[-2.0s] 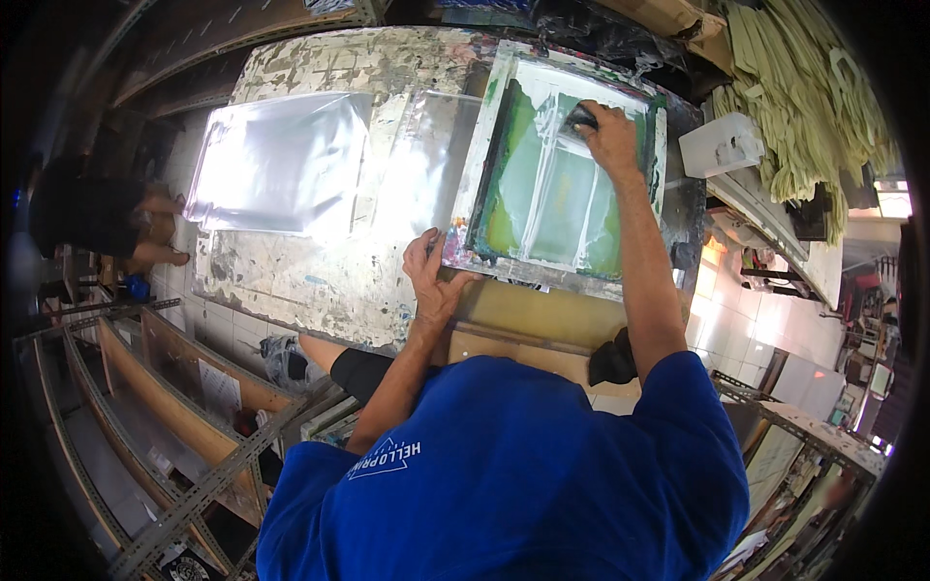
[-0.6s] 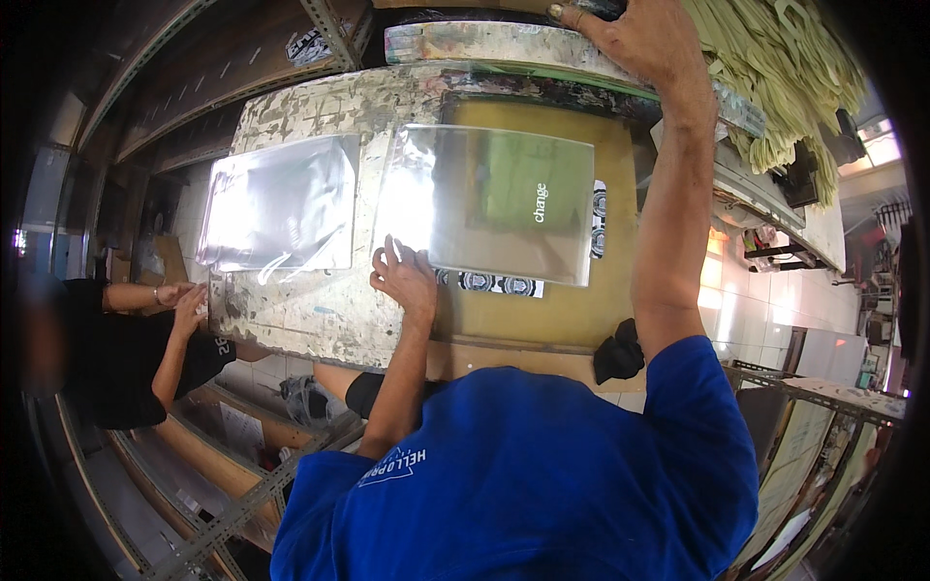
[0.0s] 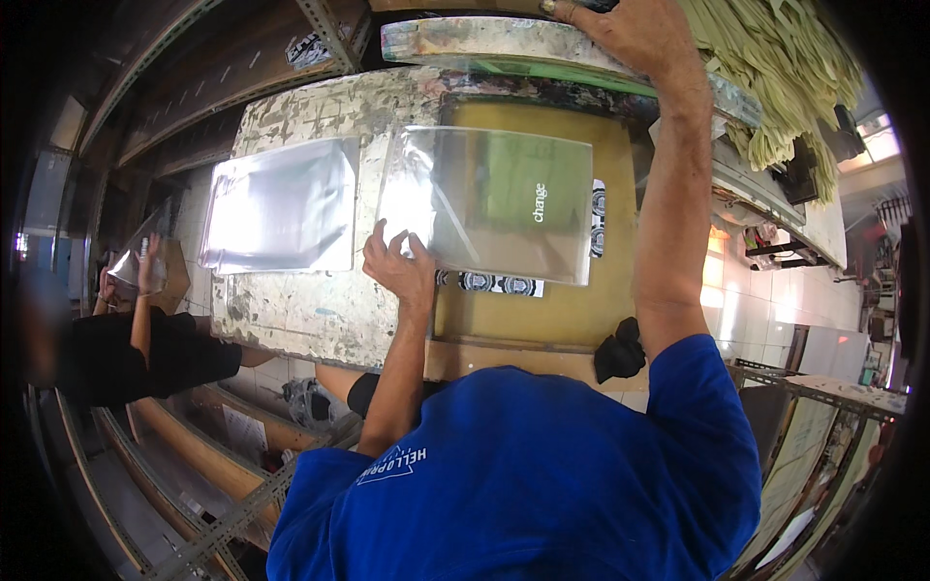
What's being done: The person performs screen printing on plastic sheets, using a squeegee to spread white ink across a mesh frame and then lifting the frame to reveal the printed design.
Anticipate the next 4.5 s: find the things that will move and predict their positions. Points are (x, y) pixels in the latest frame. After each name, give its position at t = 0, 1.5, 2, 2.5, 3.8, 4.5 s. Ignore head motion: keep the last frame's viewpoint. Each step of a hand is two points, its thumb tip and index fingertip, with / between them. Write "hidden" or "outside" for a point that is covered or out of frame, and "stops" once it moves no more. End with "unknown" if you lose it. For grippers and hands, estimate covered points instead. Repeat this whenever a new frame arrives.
screen printing frame with green mesh: (567, 58) (518, 66) (540, 155) (539, 181) (542, 155) (558, 57)
small black squeegee: (593, 4) (591, 13) (569, 196) (536, 244) (564, 219) hidden
clear plastic sheet: (487, 203) (292, 260) (281, 206) (281, 206) (281, 206) hidden
clear plastic sheet: hidden (405, 191) (405, 191) (405, 191) (405, 191) (487, 206)
left hand: (410, 235)/(406, 234) (227, 300)/(216, 316) (481, 244)/(421, 187) (474, 290)/(444, 261) (463, 245)/(419, 214) (419, 250)/(406, 246)
right hand: (559, 7)/outside (551, 26)/outside (548, 200)/(569, 171) (540, 261)/(530, 218) (549, 221)/(562, 191) outside

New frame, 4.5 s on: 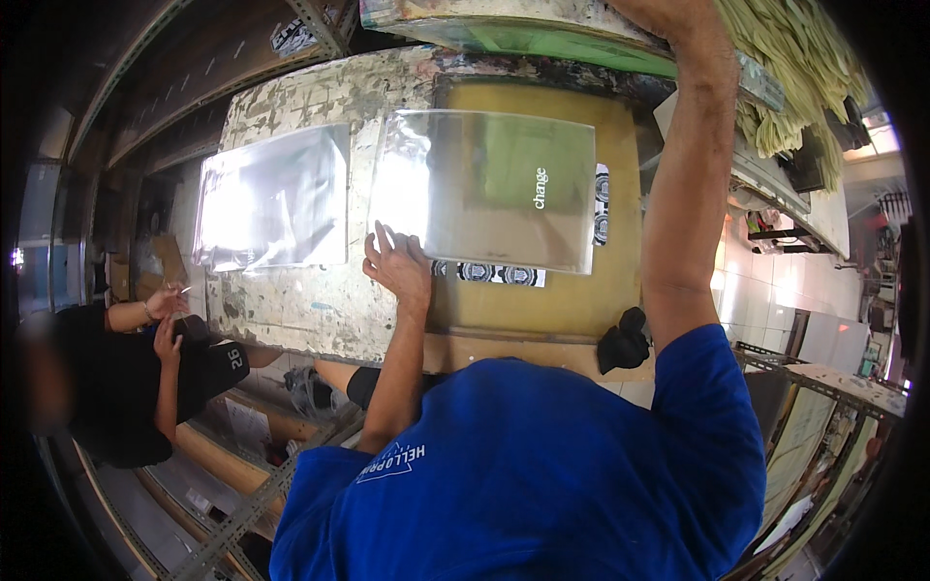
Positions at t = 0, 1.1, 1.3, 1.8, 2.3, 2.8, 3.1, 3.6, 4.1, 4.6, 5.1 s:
screen printing frame with green mesh: (559, 36) (562, 35) (556, 35) (520, 88) (541, 163) (539, 163) (538, 167) (539, 163) (527, 125) (550, 36) (560, 40)
small black squeegee: hidden hidden hidden (600, 54) (544, 217) (543, 184) (550, 130) (545, 199) (585, 120) hidden hidden
clear plastic sheet: (484, 192) (331, 193) (303, 230) (270, 202) stops
clear plastic sheet: hidden (411, 179) (411, 179) (411, 179) (411, 179) (411, 179) (411, 179) (411, 179) (411, 179) (484, 192) (486, 191)
left hand: (414, 240)/(401, 235) (257, 256)/(254, 257) (235, 291)/(235, 294) (343, 201)/(311, 181) (472, 276)/(434, 239) (474, 281)/(440, 251) (476, 281)/(440, 249) (470, 278)/(437, 249) (430, 208)/(395, 174) (414, 252)/(401, 250) (406, 248)/(401, 248)
right hand: outside outside outside (563, 64)/(596, 31) (541, 215)/(539, 189) (545, 201)/(536, 159) (553, 136)/(548, 100) (546, 209)/(537, 191) (552, 131)/(583, 105) outside outside

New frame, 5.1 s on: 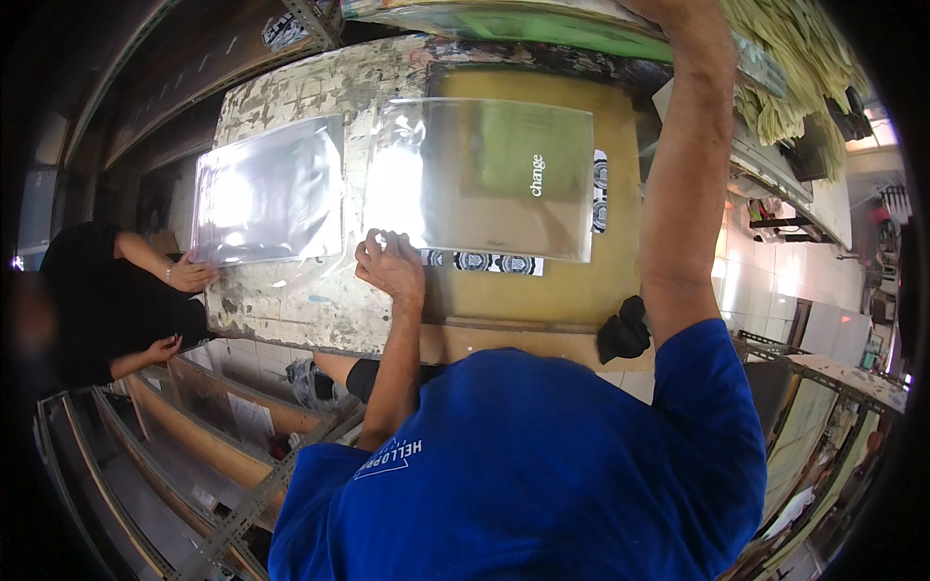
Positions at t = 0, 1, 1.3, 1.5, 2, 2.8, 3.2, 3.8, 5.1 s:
screen printing frame with green mesh: (552, 23) (551, 27) (554, 28) (555, 32) (538, 78) (540, 156) (537, 152) (539, 152) (562, 34)
small black squeegee: hidden hidden hidden hidden hidden (531, 219) (542, 147) (541, 170) hidden
clear plastic sheet: (482, 179) (353, 188) (303, 219) (279, 226) (270, 192) stops
left hand: (403, 238)/(397, 238) (253, 234)/(254, 237) (229, 284)/(232, 289) (230, 290)/(228, 301) (347, 177)/(318, 161) (472, 267)/(433, 234) (468, 269)/(436, 240) (466, 267)/(432, 238) (395, 236)/(390, 235)
right hand: outside outside outside outside (541, 25)/(579, 11) (532, 232)/(522, 191) (553, 165)/(537, 123) (553, 183)/(539, 166) outside

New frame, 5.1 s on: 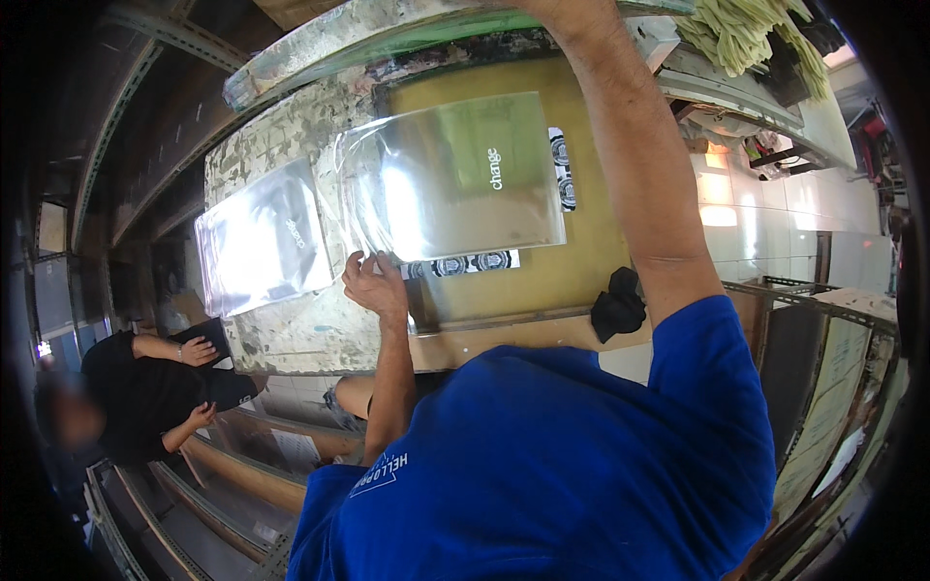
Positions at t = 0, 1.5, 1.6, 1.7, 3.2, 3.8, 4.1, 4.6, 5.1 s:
screen printing frame with green mesh: (429, 35) hidden hidden hidden (482, 145) (480, 146) (480, 147) (434, 73) (438, 20)
small black squeegee: hidden hidden hidden hidden (512, 168) (498, 114) (510, 203) (474, 13) outside
clear plastic sheet: (453, 182) (267, 311) (267, 308) (265, 309) (263, 242) stops
clear plastic sheet: hidden (425, 176) (425, 176) (425, 176) (425, 176) (425, 176) (425, 176) (425, 176) (468, 169)
left hand: (380, 256)/(376, 256) (252, 372)/(260, 369) (251, 377)/(259, 375) (253, 382)/(266, 389) (467, 268)/(421, 247) (469, 266)/(415, 246) (464, 263)/(412, 243) (366, 222)/(338, 216) (392, 243)/(380, 241)

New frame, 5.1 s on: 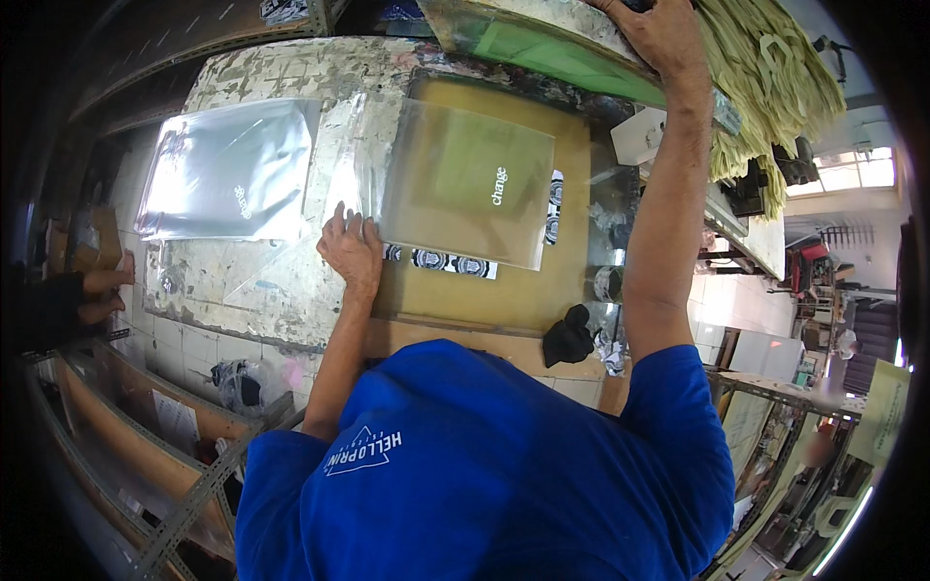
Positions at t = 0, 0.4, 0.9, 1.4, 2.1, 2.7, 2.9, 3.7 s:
screen printing frame with green mesh: (567, 51) (567, 51) (568, 48) (565, 46) (563, 51) (573, 64) (566, 62) (495, 165)
small black squeegee: (635, 4) hidden hidden hidden hidden hidden (643, 22) (496, 228)
clear plastic sheet: (448, 180) (448, 182) (447, 182) (446, 182) (307, 170) (222, 196) (229, 174) (229, 174)
left hand: (369, 221)/(357, 215) (372, 192)/(366, 188) (369, 201)/(361, 193) (363, 195)/(350, 183) (235, 206)/(225, 198) (158, 261)/(145, 271) (176, 217)/(153, 236) (432, 268)/(398, 224)
right hand: outside outside outside outside outside outside (583, 7)/(614, 4) (496, 237)/(494, 202)

